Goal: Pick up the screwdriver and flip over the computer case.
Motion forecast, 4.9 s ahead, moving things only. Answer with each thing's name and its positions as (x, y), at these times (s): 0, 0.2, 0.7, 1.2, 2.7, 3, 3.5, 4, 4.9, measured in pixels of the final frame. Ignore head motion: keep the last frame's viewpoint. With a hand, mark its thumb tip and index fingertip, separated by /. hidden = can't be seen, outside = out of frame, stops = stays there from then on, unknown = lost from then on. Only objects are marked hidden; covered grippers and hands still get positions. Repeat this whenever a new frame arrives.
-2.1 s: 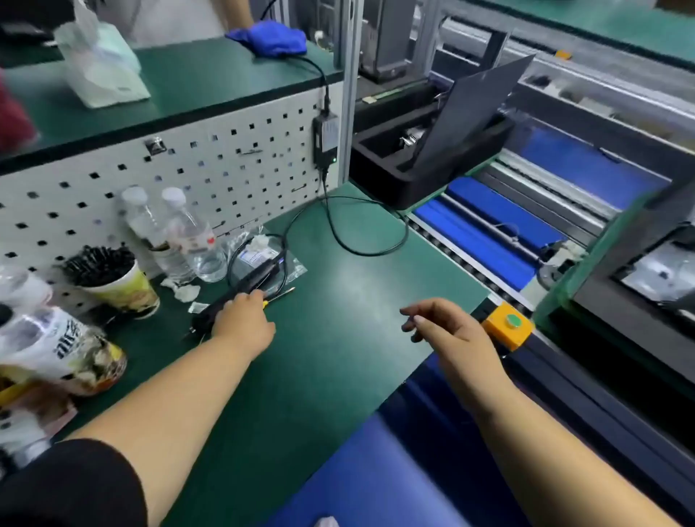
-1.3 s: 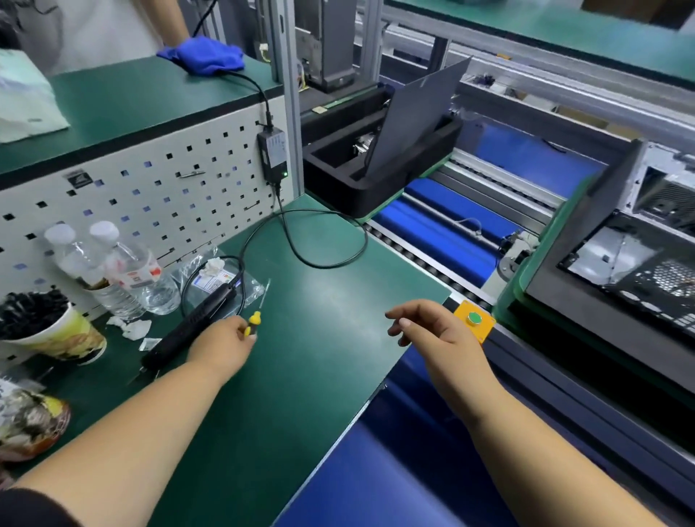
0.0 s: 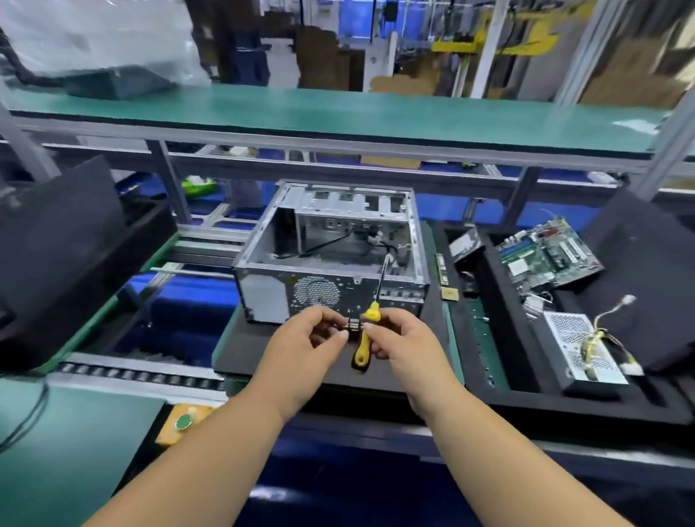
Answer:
yellow and black screwdriver: (372, 314) (397, 301) (419, 264) (473, 294) (527, 311) hidden hidden hidden (502, 312)
open metal computer case: (335, 252) (335, 252) (335, 252) (335, 252) (335, 252) (335, 252) (338, 262) (342, 259) (341, 269)
left hand: (344, 335)/(347, 329) (363, 313)/(369, 308) (394, 261)/(397, 260) (424, 265)/(429, 264) (468, 274)/(477, 272) (436, 271)/(444, 265) (302, 260)/(273, 248) (304, 259)/(278, 247) (296, 252)/(279, 228)
right hand: (364, 326)/(361, 320) (393, 313)/(386, 304) (416, 274)/(415, 268) (470, 306)/(474, 303) (536, 335)/(531, 324) (482, 287)/(482, 281) (396, 252)/(399, 236) (413, 258)/(398, 234) (373, 265)/(398, 249)

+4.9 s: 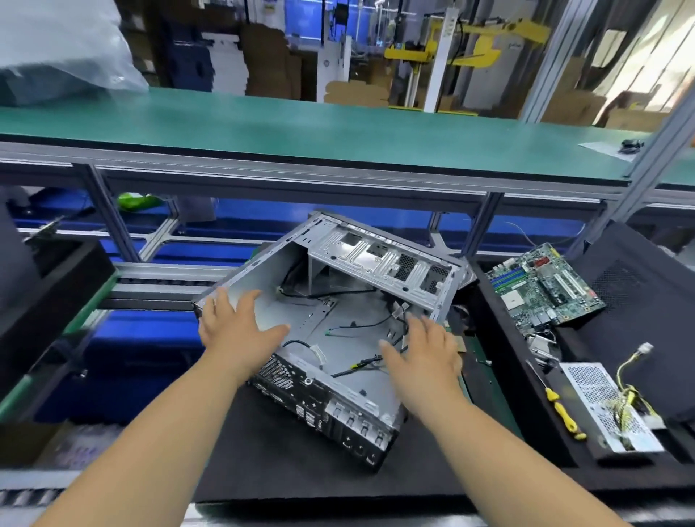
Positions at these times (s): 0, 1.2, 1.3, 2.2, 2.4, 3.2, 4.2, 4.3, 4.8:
left hand: (286, 324)/(260, 290) (295, 369)/(279, 321) (283, 365)/(271, 318) (246, 319)/(234, 282) (281, 335)/(249, 298) (291, 343)/(261, 310) (249, 312)/(222, 266) (262, 315)/(216, 273) (299, 342)/(229, 324)
right hand: (387, 338)/(410, 312) (439, 298)/(429, 302) (436, 300)/(424, 305) (413, 342)/(412, 352) (432, 321)/(422, 315) (434, 319)/(414, 294) (392, 345)/(408, 315) (396, 328)/(413, 300) (421, 273)/(428, 260)

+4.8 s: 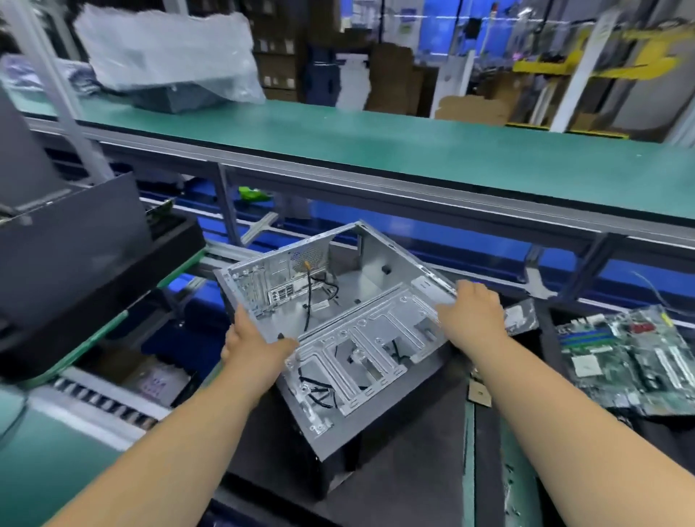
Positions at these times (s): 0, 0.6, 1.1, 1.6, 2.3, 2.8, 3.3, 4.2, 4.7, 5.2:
open metal computer case: (347, 337) (357, 336) (341, 327) (319, 319) (332, 315) (336, 311) (356, 237) (362, 244) (360, 257) (358, 254)
left hand: (291, 338)/(238, 306) (276, 346)/(241, 320) (264, 313)/(245, 281) (264, 290)/(271, 267) (276, 276)/(273, 273) (269, 281)/(268, 285) (281, 236)/(283, 225) (287, 255)/(282, 250) (281, 276)/(281, 269) (290, 281)/(291, 291)
right hand: (444, 303)/(460, 291) (448, 292)/(456, 291) (446, 310)/(465, 315) (435, 334)/(464, 345) (429, 307)/(462, 319) (443, 316)/(443, 323) (459, 268)/(454, 263) (451, 306)/(455, 288) (439, 328)/(457, 320) (428, 328)/(449, 329)

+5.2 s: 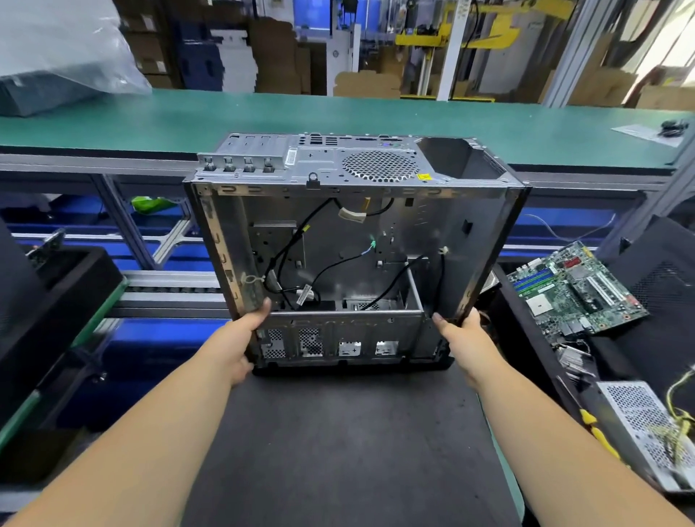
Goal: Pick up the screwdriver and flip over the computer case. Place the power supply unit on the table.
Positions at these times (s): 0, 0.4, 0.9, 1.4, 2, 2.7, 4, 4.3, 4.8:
open metal computer case: (353, 255) (356, 243) (357, 222) (351, 218) (340, 213) (347, 214) stops
grey power supply unit with cables: (643, 429) (643, 429) (643, 429) (643, 429) (643, 429) (643, 429) (650, 434) (657, 431) (675, 407)
left hand: (274, 302)/(270, 311) (278, 283)/(274, 291) (287, 261)/(281, 273) (310, 259)/(295, 283) (321, 263)/(283, 293) (357, 319)/(359, 314) (540, 385)/(549, 380) (555, 392)/(564, 385) (538, 394)/(545, 388)
right hand: (432, 312)/(446, 308) (431, 300)/(444, 296) (427, 278)/(443, 273) (425, 300)/(428, 290) (445, 303)/(436, 297) (458, 330)/(462, 317) (610, 431)/(657, 391) (629, 429)/(662, 399) (657, 396)/(693, 358)

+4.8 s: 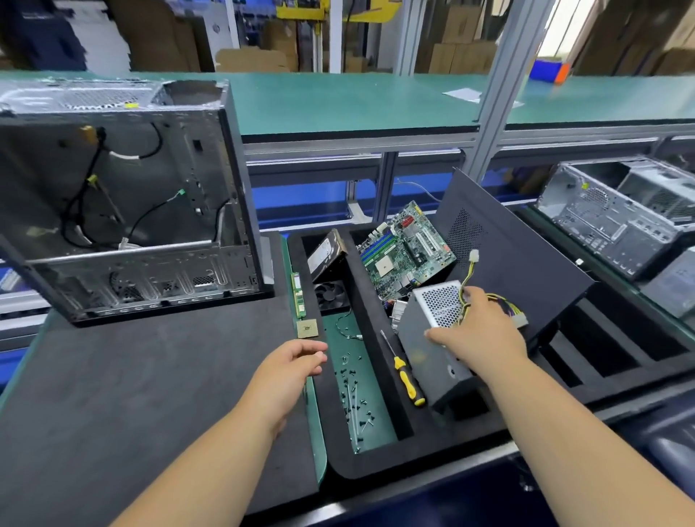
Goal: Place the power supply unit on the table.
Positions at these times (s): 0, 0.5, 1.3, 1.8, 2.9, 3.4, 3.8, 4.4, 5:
yellow and black screwdriver: (400, 365) (400, 365) (400, 365) (400, 365) (400, 365) (401, 363) (400, 362) (335, 351) (248, 345)
grey power supply unit with cables: (440, 339) (310, 320) (131, 399) (134, 385) (125, 385) (125, 385) (125, 385) (122, 383) (153, 384)
left hand: (319, 354)/(327, 347) (255, 336)/(261, 341) (85, 376)/(114, 386) (103, 355)/(112, 375) (209, 369)/(222, 349) (271, 377)/(285, 364) (280, 383)/(295, 368) (188, 370)/(195, 340) (92, 388)/(114, 327)
right hand: (428, 333)/(462, 292) (320, 304)/(354, 252) (220, 358)/(214, 330) (217, 345)/(210, 315) (322, 364)/(329, 367) (399, 366)/(411, 359) (396, 375)/(410, 364) (322, 364)/(331, 371) (212, 349)/(234, 348)

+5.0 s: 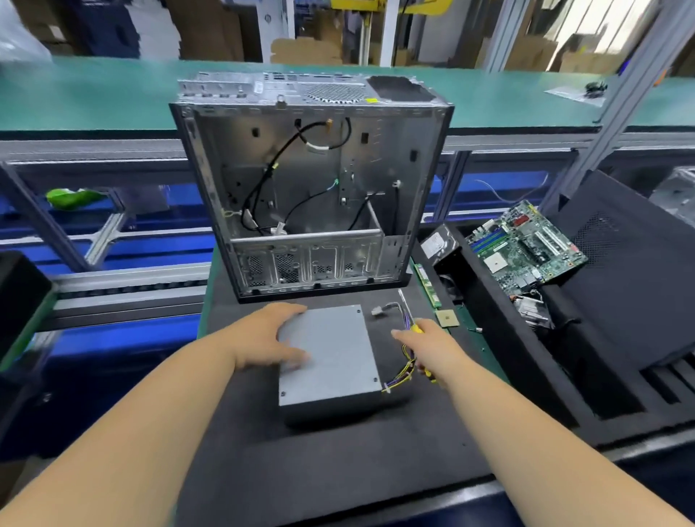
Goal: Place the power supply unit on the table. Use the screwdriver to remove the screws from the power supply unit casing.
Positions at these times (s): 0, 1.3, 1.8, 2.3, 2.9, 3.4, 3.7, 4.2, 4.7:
yellow and black screwdriver: (416, 329) (383, 303) (388, 297) (428, 283) (415, 273) (411, 274) (404, 276) (407, 274) (396, 273)
grey power supply unit with cables: (328, 359) (345, 354) (367, 359) (373, 356) stops
left hand: (306, 358)/(304, 304) (371, 390)/(299, 340) (347, 370)/(330, 381) (347, 339)/(336, 332) (398, 313)/(393, 305) (395, 312)/(391, 306) stops
right hand: (393, 330)/(405, 331) (379, 312)/(374, 294) (399, 308)/(395, 295) (426, 282)/(432, 276) (414, 261)/(423, 262) (409, 262)/(415, 259) (399, 261)/(400, 253) (408, 233)/(405, 242) (395, 238)/(378, 249)

